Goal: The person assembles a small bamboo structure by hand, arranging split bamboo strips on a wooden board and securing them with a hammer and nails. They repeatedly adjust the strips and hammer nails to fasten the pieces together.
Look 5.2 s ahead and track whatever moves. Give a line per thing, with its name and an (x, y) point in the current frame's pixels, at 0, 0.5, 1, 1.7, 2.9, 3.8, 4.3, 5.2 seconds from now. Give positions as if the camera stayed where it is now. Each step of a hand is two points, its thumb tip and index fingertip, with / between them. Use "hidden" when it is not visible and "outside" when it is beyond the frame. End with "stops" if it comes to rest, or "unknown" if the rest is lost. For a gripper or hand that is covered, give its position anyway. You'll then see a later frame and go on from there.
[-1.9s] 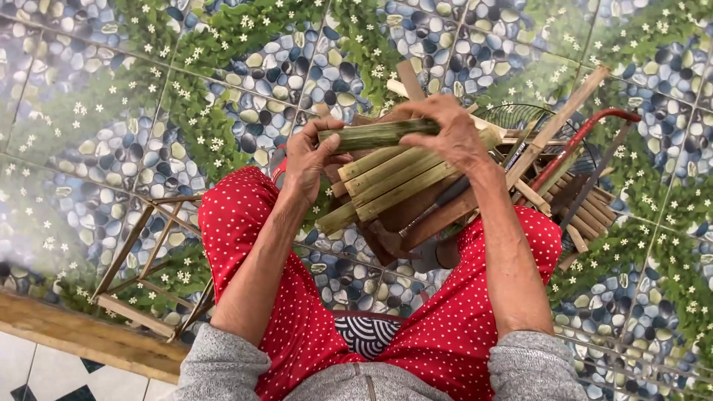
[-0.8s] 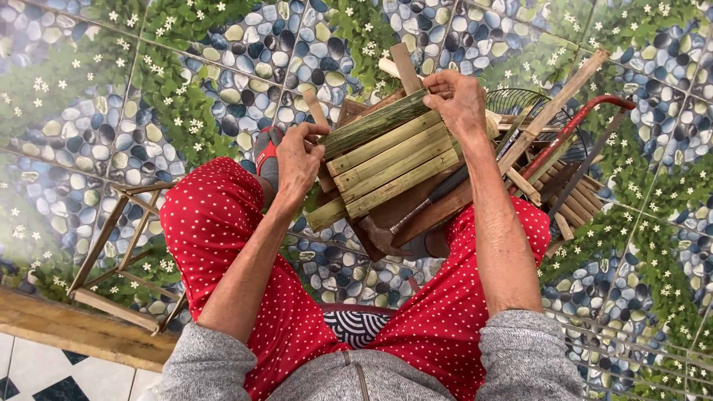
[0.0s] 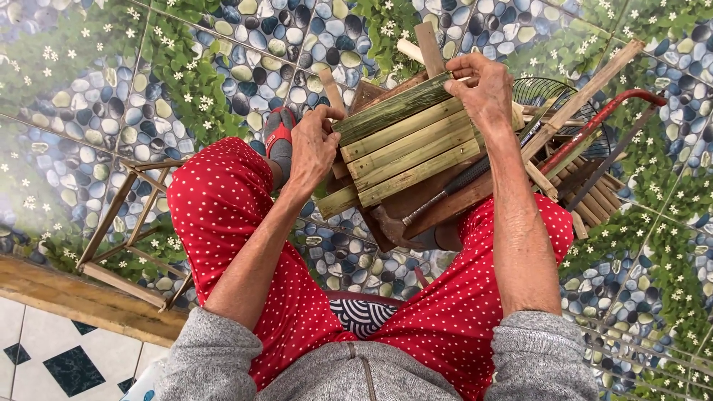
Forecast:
short dark green bamboo strip: (393, 108) (391, 107) (418, 84) (495, 229) (483, 211) hidden hidden hidden
short mottled yellow-green bamboo strip: hidden hidden hidden (538, 153) (524, 144) (638, 177) (447, 92) (399, 95)
left hand: (333, 136)/(342, 117) (333, 136)/(340, 117) (354, 107)/(354, 83) (426, 192)/(433, 135) (428, 183)/(434, 131) (421, 143)/(431, 110) (345, 99)/(357, 91) (327, 119)/(332, 135)
right hand: (447, 83)/(449, 66) (444, 85)/(449, 66) (490, 64)/(490, 58) (513, 205)/(517, 207) (456, 173)/(462, 174) (546, 206)/(561, 200) (483, 80)/(467, 73) (447, 74)/(451, 62)

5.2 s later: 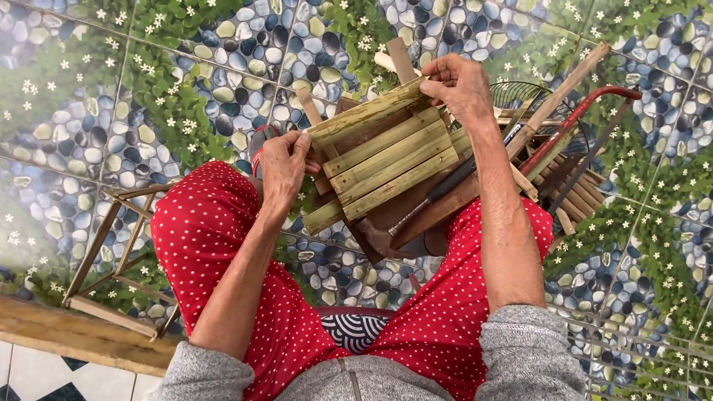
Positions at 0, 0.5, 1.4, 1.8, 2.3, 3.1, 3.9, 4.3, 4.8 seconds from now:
short mottled yellow-green bamboo strip: (369, 111) (371, 124) (365, 125) (364, 124) (369, 122) (382, 132) (382, 132) (387, 128) (388, 124)
claw hammer with black grip: (421, 207) (421, 207) (421, 207) (421, 207) (421, 207) (421, 207) (445, 236) (440, 234) (500, 166)
left hand: (308, 135)/(314, 150) (316, 144)/(314, 164) (313, 145)/(302, 166) (312, 146)/(300, 166) (315, 142)/(302, 144) (350, 131)/(345, 118) (364, 129)/(365, 116) (369, 133)/(371, 116) (371, 141)/(370, 115)
right hand: (423, 84)/(425, 73) (424, 95)/(426, 81) (421, 94)/(423, 83) (421, 96)/(422, 85) (432, 83)/(431, 78) (473, 160)/(472, 152) (415, 258)/(409, 237) (419, 242)/(420, 229) (493, 143)/(501, 141)

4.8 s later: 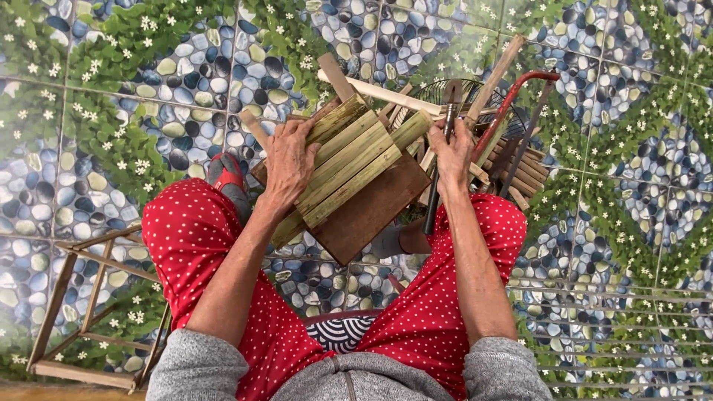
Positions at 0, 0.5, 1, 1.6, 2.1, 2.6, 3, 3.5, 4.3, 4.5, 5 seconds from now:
short mottled yellow-green bamboo strip: (330, 125) (326, 141) stops
claw hammer with black grip: (443, 150) (437, 146) (439, 150) (435, 151) (443, 155) (559, 170) (466, 241) (466, 263) (463, 250) stops
long green bamboo strip: hidden hidden hidden hidden hidden hidden (471, 133) (471, 133) (471, 133) (477, 132) (564, 126)
left hand: (319, 144)/(314, 120) (316, 147)/(316, 118) (321, 154)/(323, 127) (324, 158)/(324, 132) (319, 153)/(322, 125) (373, 182)/(353, 131) (380, 187)/(356, 133) (384, 180)/(362, 130) (384, 181)/(364, 132) (384, 180)/(365, 131) (379, 181)/(358, 130)
right hand: (431, 129)/(438, 126) (425, 121)/(428, 118) (426, 126)/(430, 124) (425, 133)/(428, 127) (433, 129)/(441, 124) (571, 141)/(570, 132) (461, 224)/(462, 224) (463, 239)/(465, 234) (422, 185)/(427, 185) (438, 184)/(442, 184) (623, 171)/(612, 172)

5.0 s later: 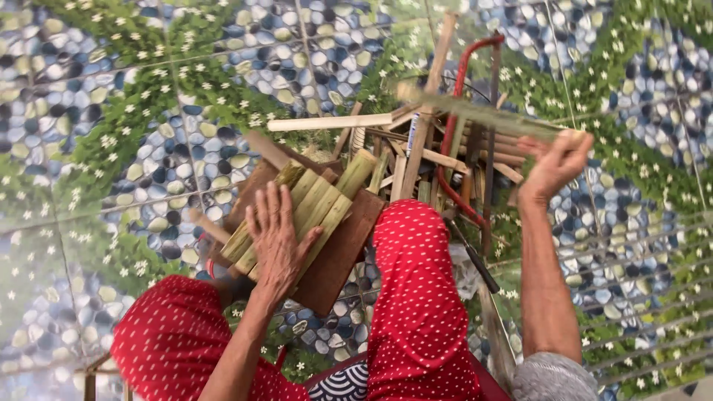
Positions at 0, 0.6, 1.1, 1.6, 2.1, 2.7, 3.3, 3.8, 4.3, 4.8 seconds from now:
long green bamboo strip: (479, 114) (300, 94) (250, 125) (233, 154) (244, 177) (235, 203) (233, 207) (238, 211) (241, 215) (240, 218)
bamboo slat panel with wooden rails: (296, 228) (296, 228) (291, 236) (279, 240) (272, 241) (284, 238) stops
left hand: (324, 228)/(285, 187) (173, 224)/(168, 213) (196, 221)/(192, 210) (183, 225)/(177, 213) (179, 228)/(169, 214) (201, 232)/(176, 213) stops
right hand: (570, 131)/(561, 136) (390, 49)/(411, 32) (336, 66)/(344, 68) (315, 79)/(314, 82) (295, 94)/(298, 91) (299, 117)/(302, 114) (298, 121)/(299, 119) (303, 127)/(302, 120) (310, 132)/(306, 124) (309, 135)/(307, 128)

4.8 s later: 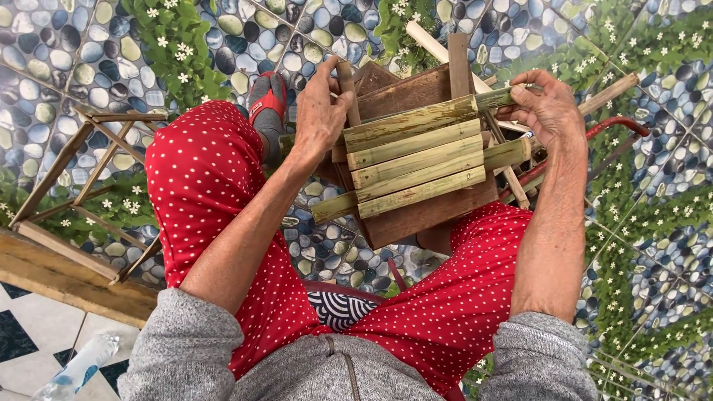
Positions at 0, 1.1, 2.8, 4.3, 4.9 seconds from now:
left hand: (344, 96)/(334, 55) (298, 86)/(297, 64) (322, 161)/(312, 168) (350, 100)/(339, 104) (387, 112)/(376, 115)
right hand: (510, 93)/(514, 84) (552, 76)/(553, 68) (459, 112)/(464, 124) (492, 96)/(489, 83) (421, 114)/(425, 103)

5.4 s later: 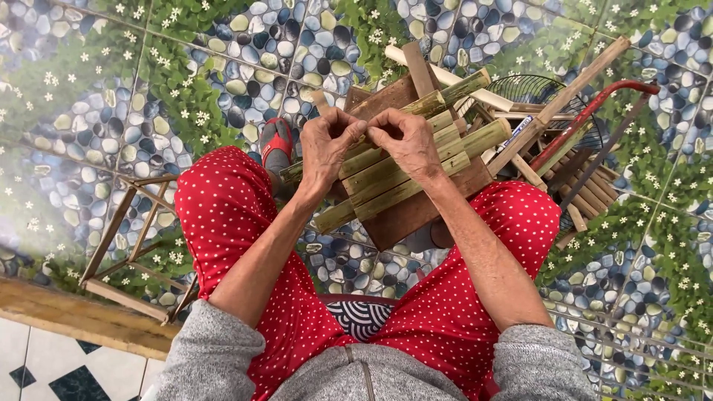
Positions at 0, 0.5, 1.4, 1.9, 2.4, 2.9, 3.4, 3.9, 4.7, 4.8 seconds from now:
claw hammer with black grip: hidden hidden (536, 276) (536, 276) (536, 276) (536, 276) (501, 267) (558, 259) (503, 190) (489, 184)
small metal nail: (367, 129) (411, 107) (442, 106) (444, 107) (450, 109) (441, 113) (441, 112) (444, 109) (429, 110) (431, 113)
left hand: (364, 118)/(360, 124) (407, 103)/(406, 103) (436, 105)/(437, 101) (437, 107)/(439, 107) (438, 109)/(440, 110) (437, 115)/(438, 112) (435, 112)/(437, 109) (440, 112)/(438, 109) (433, 114)/(427, 111) (434, 115)/(426, 112)
right hand: (366, 127)/(366, 130) (425, 99)/(426, 95) (516, 83)/(516, 73) (514, 87)/(514, 76) (467, 93)/(468, 94) (552, 200)/(546, 202) (494, 268)/(496, 267) (540, 245)/(531, 259) (492, 160)/(478, 166) (479, 162)/(463, 171)

